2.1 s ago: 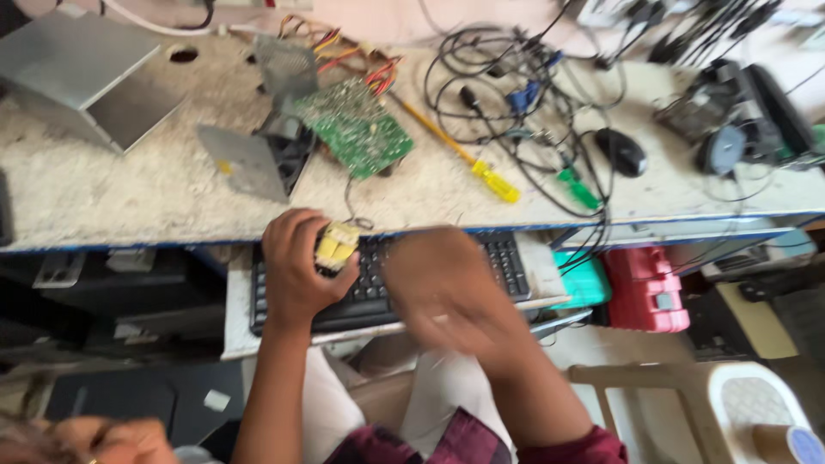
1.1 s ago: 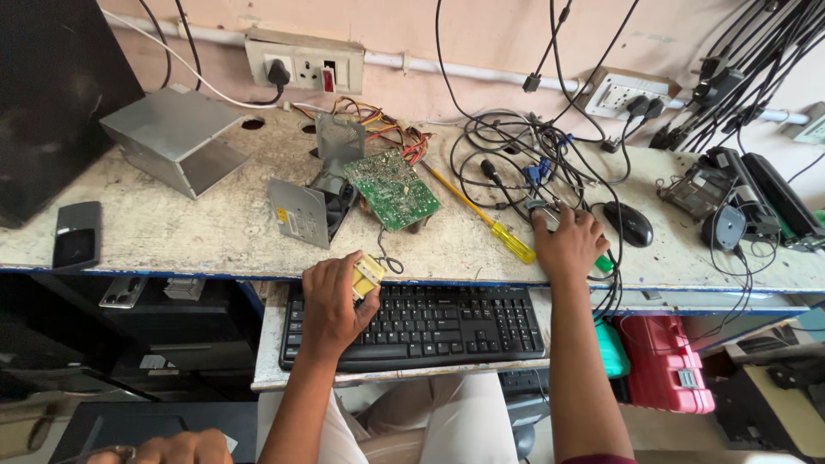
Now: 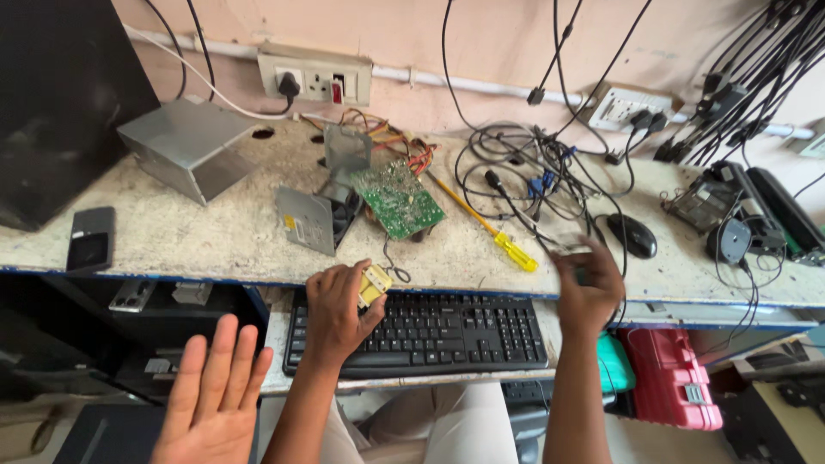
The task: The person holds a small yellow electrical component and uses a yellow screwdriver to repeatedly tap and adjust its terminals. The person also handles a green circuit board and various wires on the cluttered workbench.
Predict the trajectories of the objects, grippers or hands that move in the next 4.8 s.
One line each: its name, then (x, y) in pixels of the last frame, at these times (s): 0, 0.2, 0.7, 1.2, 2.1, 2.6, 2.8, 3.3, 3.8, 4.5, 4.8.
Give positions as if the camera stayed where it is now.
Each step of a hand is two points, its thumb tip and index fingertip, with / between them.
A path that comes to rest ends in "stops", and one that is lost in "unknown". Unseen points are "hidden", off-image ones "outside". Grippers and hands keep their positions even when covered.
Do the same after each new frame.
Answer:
small yellow transformer: (373, 284) (371, 282) (362, 274) (348, 276) (362, 288) (370, 289) (367, 290) (370, 288) (359, 287) (352, 295) (350, 296)
teal-handled wire cutters: (575, 262) (468, 290) (386, 313) (365, 318) (381, 295) (383, 283) (381, 283) (381, 282) (382, 287) stops
left hand: (386, 296)/(366, 260) (383, 295)/(364, 259) (374, 289)/(357, 258) (351, 287)/(350, 257) (385, 297)/(358, 263) (392, 299)/(364, 264) (389, 301)/(362, 266) (391, 298)/(363, 263) (381, 297)/(353, 261) (371, 302)/(351, 271) (368, 301)/(348, 271)
right hand: (558, 254)/(577, 236) (462, 302)/(457, 287) (380, 323)/(376, 295) (362, 331)/(358, 302) (411, 315)/(401, 291) (411, 299)/(409, 295) (408, 296)/(410, 297) (400, 290)/(405, 285) (382, 308)/(397, 297) (375, 309)/(383, 302) (369, 326)/(388, 309)

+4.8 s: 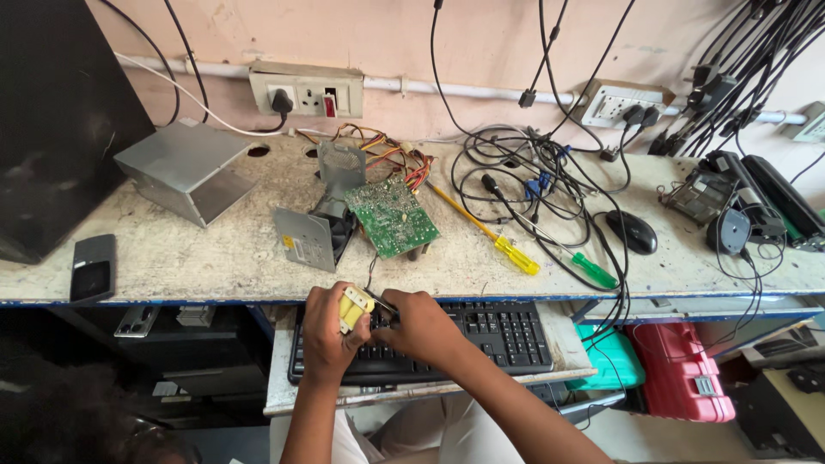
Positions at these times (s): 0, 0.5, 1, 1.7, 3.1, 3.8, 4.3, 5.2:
small yellow transformer: (353, 308) (347, 305) (344, 304) (337, 306) (326, 305) (299, 302) (297, 304) (397, 255)
teal-handled wire cutters: (383, 304) (380, 307) (378, 306) (372, 308) (352, 334) (452, 257) (450, 238) (447, 209)
green circuit board with wires: (392, 217) (392, 217) (392, 217) (392, 217) (392, 217) (392, 217) (327, 195) (321, 192)
metal power supply chassis with fan: (314, 233) (314, 233) (314, 233) (314, 233) (314, 233) (314, 233) (270, 208) (259, 204)
left hand: (372, 312)/(350, 284) (352, 309)/(345, 284) (344, 308)/(344, 284) (329, 307)/(344, 291) (311, 309)/(332, 289) (272, 304)/(309, 283) (271, 305)/(313, 287) (409, 273)/(400, 236)
right hand: (374, 337)/(392, 319) (372, 322)/(377, 315) (373, 325)/(374, 309) (367, 328)/(370, 308) (350, 338)/(342, 327) (418, 275)/(444, 238) (335, 227)/(359, 204) (461, 209)/(447, 203)

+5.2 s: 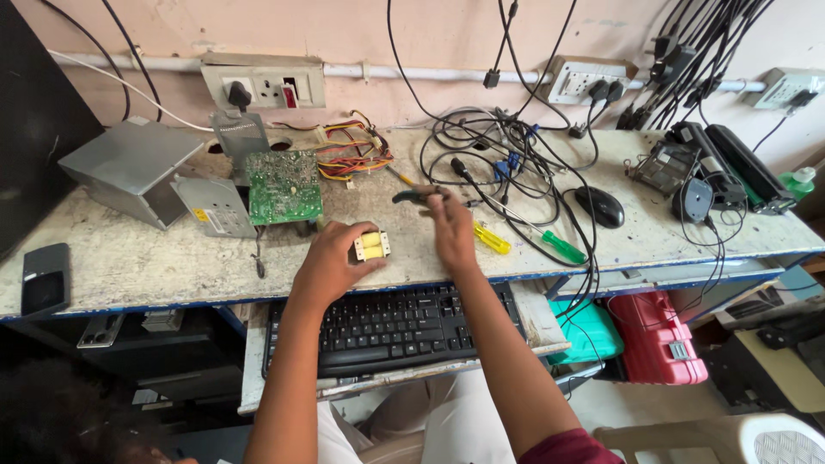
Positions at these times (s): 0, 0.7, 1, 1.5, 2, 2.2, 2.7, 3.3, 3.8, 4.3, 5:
teal-handled wire cutters: (418, 196) (475, 206) (499, 211) (541, 218) stops
left hand: (384, 263)/(373, 226) (374, 245)/(368, 223) (370, 225)/(363, 230) (380, 250)/(361, 230) (386, 255)/(364, 234) (386, 257)/(364, 237) (379, 252)/(366, 232) (376, 250)/(364, 227) (377, 249)/(364, 230) (377, 248)/(366, 229) (367, 228)/(356, 219)
right hand: (433, 195)/(419, 189) (510, 186)/(506, 175) (539, 217)/(521, 206) (384, 241)/(395, 224) (383, 243)/(388, 223) (386, 241)/(389, 225) (391, 238)/(389, 216) (393, 239)/(388, 210) (393, 239)/(387, 212) (394, 236)/(393, 203) (408, 230)/(403, 206)

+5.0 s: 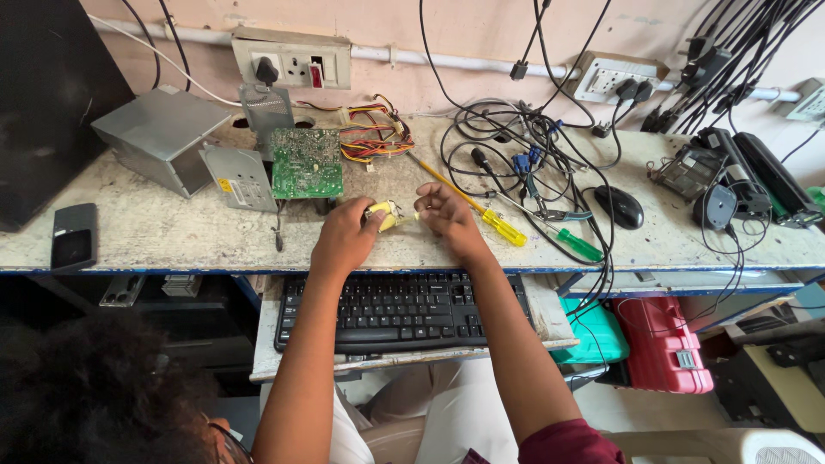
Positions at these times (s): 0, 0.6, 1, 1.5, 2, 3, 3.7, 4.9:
small yellow transformer: (382, 215) (383, 213) (384, 212) (379, 211) (384, 214) (381, 214) (363, 206) (371, 210)
strip of yellow tape: (407, 218) (406, 218) (404, 225) (422, 218) (413, 221) (399, 233) (415, 222) (406, 199)
right hand: (423, 218)/(419, 194) (403, 228)/(403, 211) (407, 230)/(408, 226) (422, 209)/(436, 220) (383, 237)/(409, 226) (404, 215)/(405, 214) (423, 193)/(423, 205) (418, 214)/(412, 191)

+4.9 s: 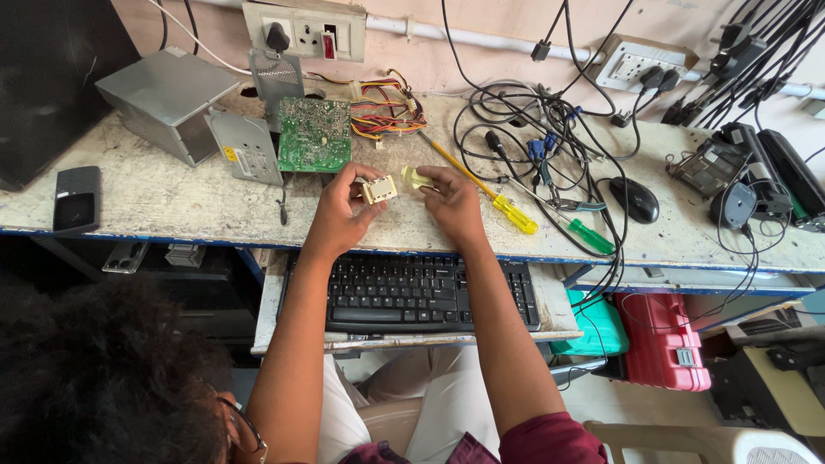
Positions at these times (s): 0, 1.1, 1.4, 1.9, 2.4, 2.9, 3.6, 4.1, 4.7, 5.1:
strip of yellow tape: (415, 180) (403, 189) (404, 196) (397, 203) (405, 206) (401, 195) (628, 165) (611, 183) stops
left hand: (386, 206)/(374, 181) (404, 206)/(395, 182) (399, 205)/(390, 193) (396, 210)/(393, 197) (395, 210)/(393, 201) (388, 216)/(393, 184) (393, 211)/(384, 172) (370, 208)/(369, 174) (392, 222)/(378, 186) (385, 224)/(386, 181)
right hand: (426, 196)/(422, 172) (417, 197)/(416, 191) (418, 200)/(417, 190) (405, 213)/(402, 201) (410, 209)/(406, 199) (416, 200)/(416, 192) (610, 188)/(620, 176) (546, 217)/(555, 212) (505, 227)/(513, 219) (565, 240)/(579, 228)

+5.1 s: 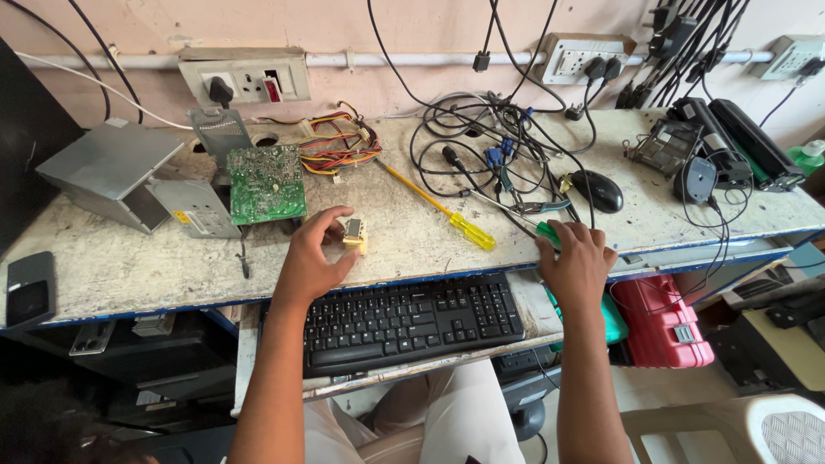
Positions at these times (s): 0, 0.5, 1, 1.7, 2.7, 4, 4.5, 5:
left hand: (358, 254)/(352, 212) (356, 230)/(348, 208) (339, 219)/(338, 206) (342, 223)/(344, 207) (357, 243)/(346, 217) (367, 251)/(349, 220) (368, 250)/(350, 225) (357, 252)/(351, 207)
right hand: (541, 239)/(553, 224) (542, 235)/(545, 228) (542, 235)/(545, 229) (377, 267)/(380, 211) (357, 248)/(361, 219) (365, 225)/(365, 216) (360, 240)/(361, 217) (370, 250)/(366, 225)

